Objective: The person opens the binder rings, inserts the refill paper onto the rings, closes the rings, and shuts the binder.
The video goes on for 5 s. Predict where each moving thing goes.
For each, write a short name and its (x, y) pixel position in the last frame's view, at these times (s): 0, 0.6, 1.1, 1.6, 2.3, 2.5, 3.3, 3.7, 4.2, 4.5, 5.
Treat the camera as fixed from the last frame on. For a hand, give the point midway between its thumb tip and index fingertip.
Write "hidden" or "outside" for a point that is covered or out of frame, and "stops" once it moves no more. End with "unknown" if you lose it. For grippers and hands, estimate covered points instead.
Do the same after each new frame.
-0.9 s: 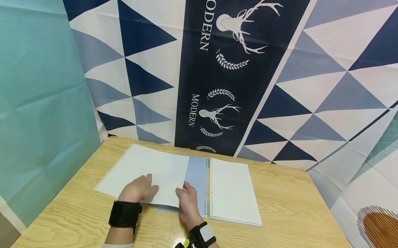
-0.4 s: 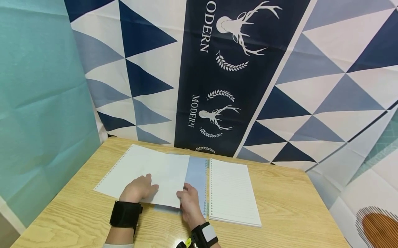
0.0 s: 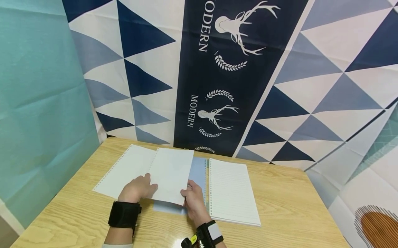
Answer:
white punched refill sheet: (170, 176) (176, 169) (185, 164) (199, 159) (216, 156) (221, 156) (232, 158) (238, 159) (242, 162) stops
left hand: (158, 181) (160, 172) (170, 162) (180, 160) unknown
right hand: (187, 186) (197, 181) (208, 175) (223, 173) (240, 173) (244, 173) (254, 177) (258, 178) (265, 180) (269, 180) (271, 179)

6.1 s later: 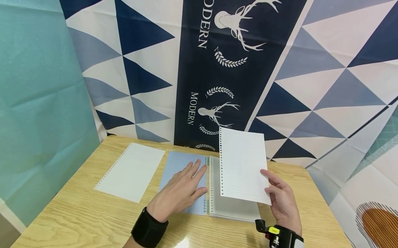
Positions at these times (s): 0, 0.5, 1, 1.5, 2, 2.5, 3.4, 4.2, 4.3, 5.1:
white punched refill sheet: (244, 165) (242, 166) (239, 168) (238, 172) (237, 175) (236, 177) (235, 178) stops
left hand: (213, 177) (212, 176) (213, 178) (215, 181) (217, 186) (220, 190) (223, 198) (223, 203) (223, 204) unknown
right hand: (270, 177) (269, 178) (267, 180) (265, 182) (265, 185) (264, 186) (263, 187) stops

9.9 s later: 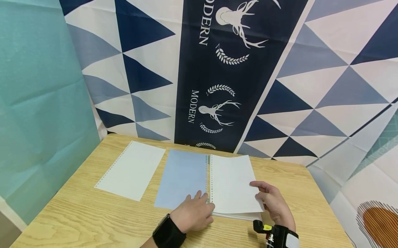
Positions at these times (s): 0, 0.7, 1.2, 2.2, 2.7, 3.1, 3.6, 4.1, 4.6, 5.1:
left hand: (218, 216) (219, 216) (219, 216) (224, 212) (224, 213) (223, 212) (224, 191) (224, 173) (223, 172) (223, 170)

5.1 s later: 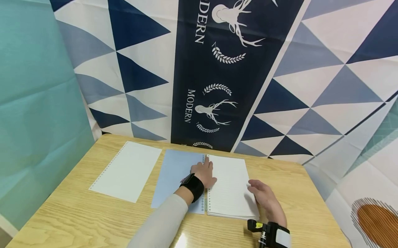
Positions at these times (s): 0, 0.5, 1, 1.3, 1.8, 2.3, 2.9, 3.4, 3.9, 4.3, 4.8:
left hand: (220, 170) (220, 170) (220, 170) (220, 170) (220, 170) (219, 173) (197, 173) (155, 175) (155, 175) (154, 174) (151, 176)
right hand: (255, 184) (249, 182) (242, 188) (242, 187) (241, 187) (241, 187) (241, 186) (241, 186) (239, 183) (228, 174) (198, 173)

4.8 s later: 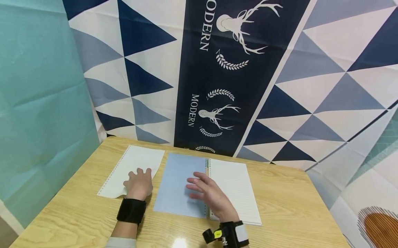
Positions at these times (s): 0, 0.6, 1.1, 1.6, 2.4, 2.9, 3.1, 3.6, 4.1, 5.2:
white punched refill sheet: (132, 172) (135, 174) (146, 182) (151, 184) (160, 185) (169, 184) (171, 187) (169, 190) (169, 188) (186, 175)
left hand: (154, 178) (153, 177) (163, 178) (172, 181) (171, 180) (173, 184) (174, 184) (170, 182) (170, 179) (176, 168)
right hand: (200, 175) (185, 182) (185, 182) (184, 180) (188, 181) (195, 181) (194, 183) (195, 188) (193, 189) (209, 177)

